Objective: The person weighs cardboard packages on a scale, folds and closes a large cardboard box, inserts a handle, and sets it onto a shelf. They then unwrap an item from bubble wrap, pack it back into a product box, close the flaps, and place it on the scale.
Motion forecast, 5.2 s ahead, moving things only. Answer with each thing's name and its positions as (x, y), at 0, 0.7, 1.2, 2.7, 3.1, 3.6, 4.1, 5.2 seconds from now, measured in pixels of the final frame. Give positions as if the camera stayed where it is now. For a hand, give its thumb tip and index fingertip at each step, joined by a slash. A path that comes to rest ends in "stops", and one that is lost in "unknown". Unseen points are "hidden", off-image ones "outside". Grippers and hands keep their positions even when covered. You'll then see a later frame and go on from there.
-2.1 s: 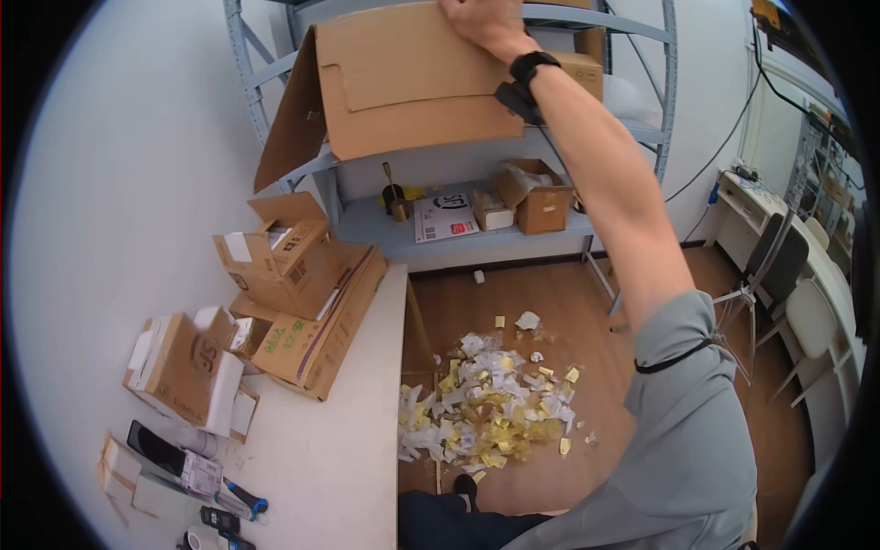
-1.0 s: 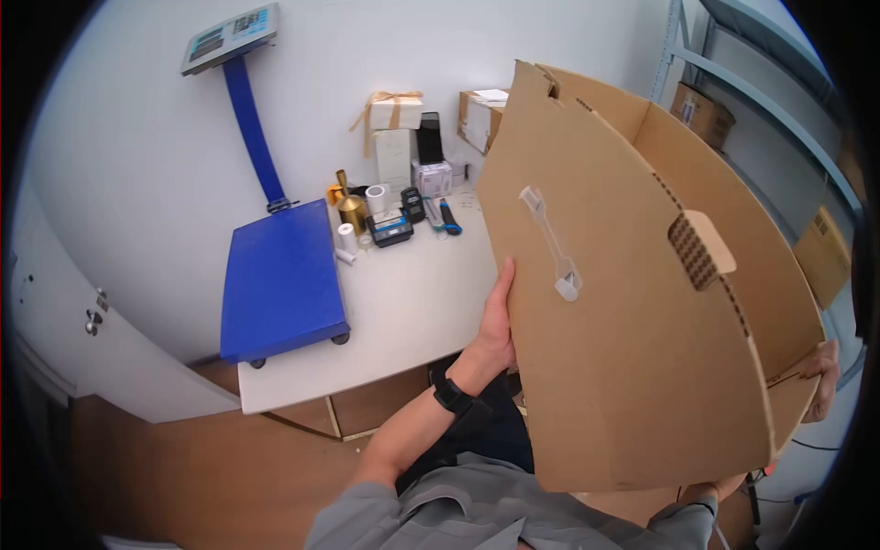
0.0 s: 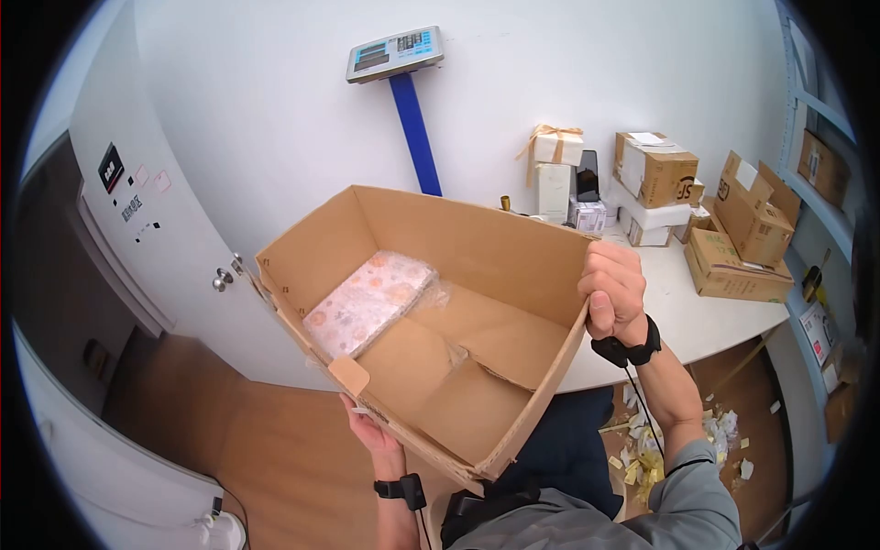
large brown cardboard box: (426, 323) (445, 275) (448, 284) (397, 284) (423, 275) (413, 287) (407, 300) (414, 301)
left hand: (349, 403)/(363, 385) (360, 382)/(378, 362) (317, 400)/(337, 370) (243, 264)/(242, 260) (269, 268)/(281, 268) (266, 277)/(262, 274) (259, 275)/(265, 273) (268, 257)/(274, 263)
right hand: (589, 290)/(594, 295) (543, 198)/(545, 191) (598, 251)/(572, 251) (523, 244)/(509, 239) (531, 183)/(523, 189) (507, 169)/(505, 184) (517, 182)/(514, 191) (541, 235)/(528, 237)

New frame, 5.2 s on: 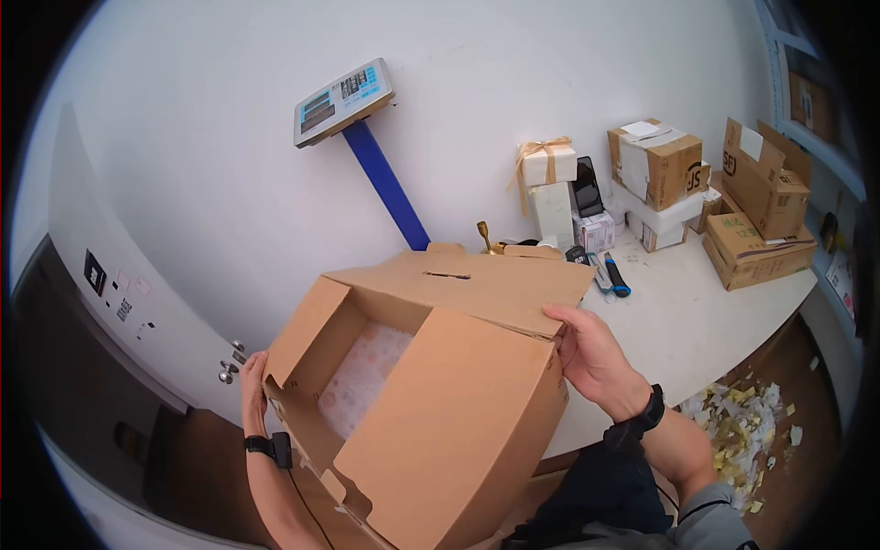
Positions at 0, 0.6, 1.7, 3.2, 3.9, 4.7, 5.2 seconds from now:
large brown cardboard box: (419, 385) (420, 405) (431, 416) (381, 442) (371, 392) (377, 362) (382, 354)
left hand: (261, 353)/(270, 357) (358, 511)/(378, 506) (474, 534)/(416, 461) (413, 538)/(368, 503) (385, 443)/(314, 432) (307, 425)/(255, 387) (274, 418)/(243, 396)
right hand: (548, 305)/(533, 304) (566, 326)/(553, 317) (564, 329)/(548, 321) (458, 480)/(446, 422) (508, 364)/(494, 328) (463, 345)/(463, 300) (493, 313)/(502, 274)

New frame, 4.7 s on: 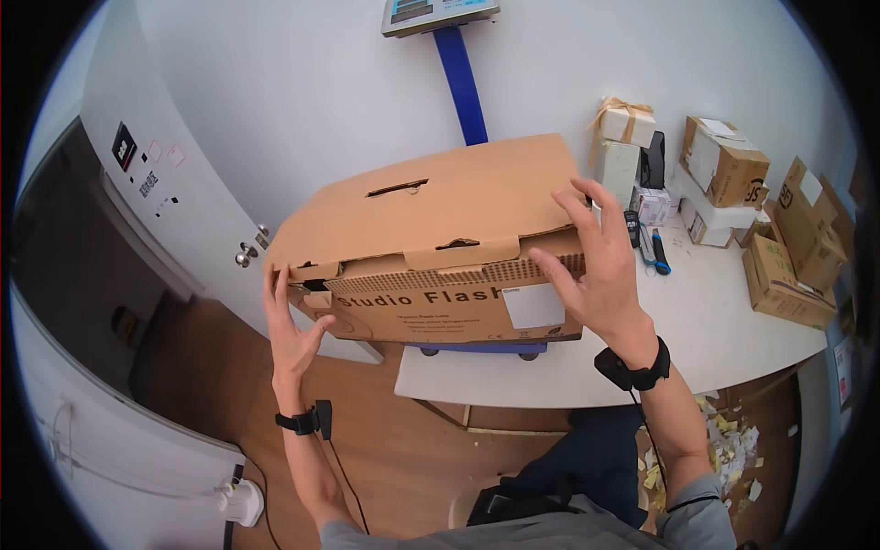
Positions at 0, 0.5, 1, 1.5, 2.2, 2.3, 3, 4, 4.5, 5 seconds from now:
large brown cardboard box: (433, 254) (436, 250) (457, 244) (693, 306) (715, 318) (731, 322) (731, 319) (708, 316) (707, 310) (703, 310)
left hand: (332, 314)/(282, 264) (293, 302)/(262, 275) (250, 280)/(273, 260) (377, 362)/(415, 334) (530, 335)/(537, 310) (570, 330)/(553, 285) (587, 299)/(561, 261) (597, 341)/(581, 299) (619, 368)/(626, 335) (626, 353)/(613, 341)
right hand: (538, 253)/(556, 203) (570, 232)/(586, 197) (596, 215)/(600, 178) (825, 390)/(825, 333) (814, 363)/(811, 332) (819, 361)/(820, 341) (755, 399)/(773, 374) (757, 409)/(770, 377) (753, 382)/(771, 354) (688, 372)/(696, 345)

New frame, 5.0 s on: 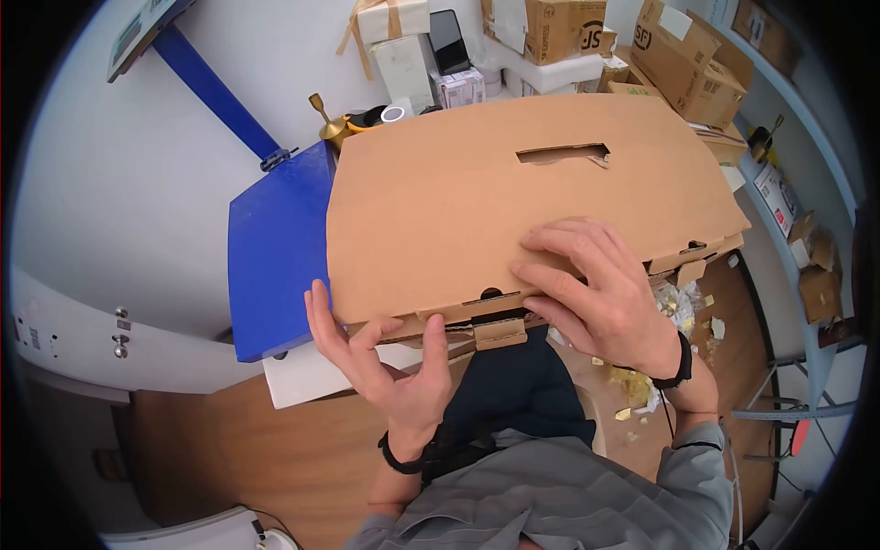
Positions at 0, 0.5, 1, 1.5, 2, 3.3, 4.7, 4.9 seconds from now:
left hand: (426, 316)/(395, 312) (420, 323)/(422, 327) (429, 323)/(426, 327) (424, 330)/(414, 310) (425, 318)/(425, 305) (414, 325)/(422, 304) (421, 316)/(400, 274) (422, 313)/(404, 276)
right hand: (538, 305)/(532, 272) (542, 306)/(546, 283) (562, 303)/(549, 283) (560, 311)/(563, 297) (545, 305)/(530, 283) (463, 342)/(458, 329) (484, 141)/(504, 99) (490, 156)/(508, 98)

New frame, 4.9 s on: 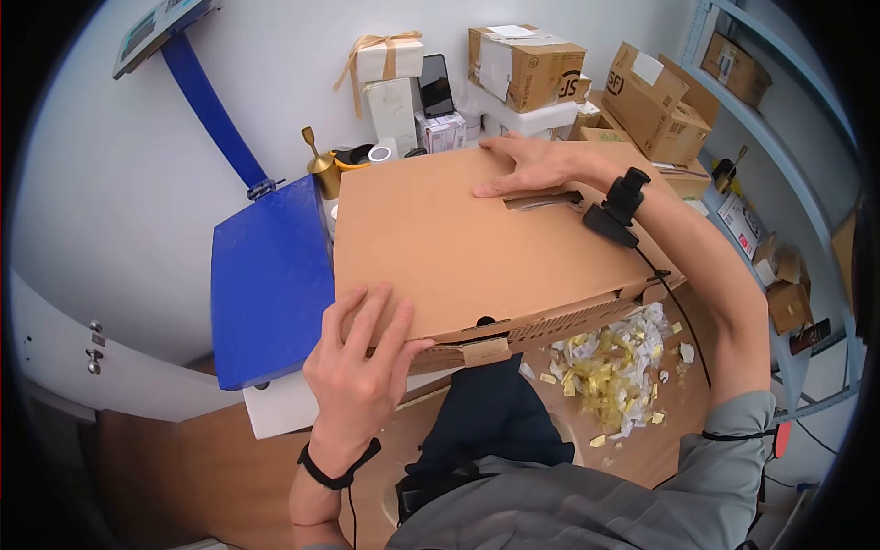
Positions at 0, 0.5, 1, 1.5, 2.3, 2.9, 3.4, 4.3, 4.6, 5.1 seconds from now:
large brown cardboard box: (498, 250) (506, 250) (503, 248) (510, 247) (504, 247) (490, 249) (515, 245) (523, 241) stops
left hand: (418, 340)/(404, 305) (414, 347)/(417, 315) (429, 351)/(432, 321) (429, 351)/(424, 337) (444, 356)/(426, 353) (450, 353)/(446, 342) (458, 362)/(450, 333) (474, 356)/(458, 337) (475, 359)/(456, 341) (472, 359)/(450, 346)
right hand: (477, 199)/(492, 145) (482, 220)/(484, 151) (480, 220)/(484, 150) (470, 349)/(441, 294) (473, 345)/(420, 310) (476, 348)/(424, 306) (532, 349)/(494, 305) (506, 351)/(506, 337) (503, 350)/(514, 335) (502, 349)/(512, 334)

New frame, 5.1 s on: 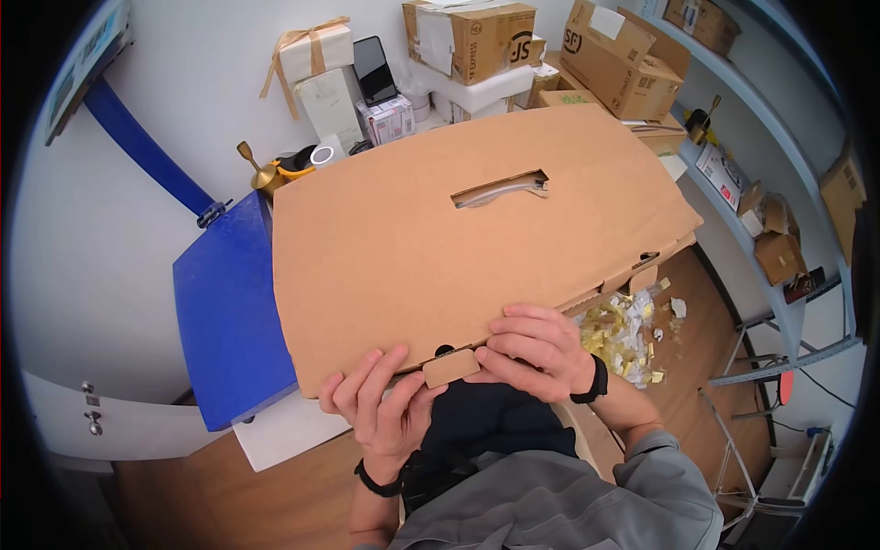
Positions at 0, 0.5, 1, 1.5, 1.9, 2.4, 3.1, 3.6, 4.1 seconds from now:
large brown cardboard box: (478, 239) (478, 239) (477, 241) (477, 241) (475, 241) (478, 241) (475, 238) (518, 242) (555, 240)
left hand: (441, 382)/(414, 373) (442, 378)/(414, 368) (440, 379)/(425, 372) (441, 376)/(427, 367) (434, 374)/(423, 362) (437, 370)/(421, 364) (435, 356)/(432, 348) (434, 360)/(424, 344) (606, 283)/(616, 251)
right hand: (472, 368)/(480, 352) (472, 370)/(473, 363) (474, 367)/(465, 360) (469, 366)/(468, 355) (469, 366)/(469, 352) (465, 369)/(468, 347) (462, 361)/(470, 338) (578, 328)/(605, 294) (637, 288)/(659, 267)

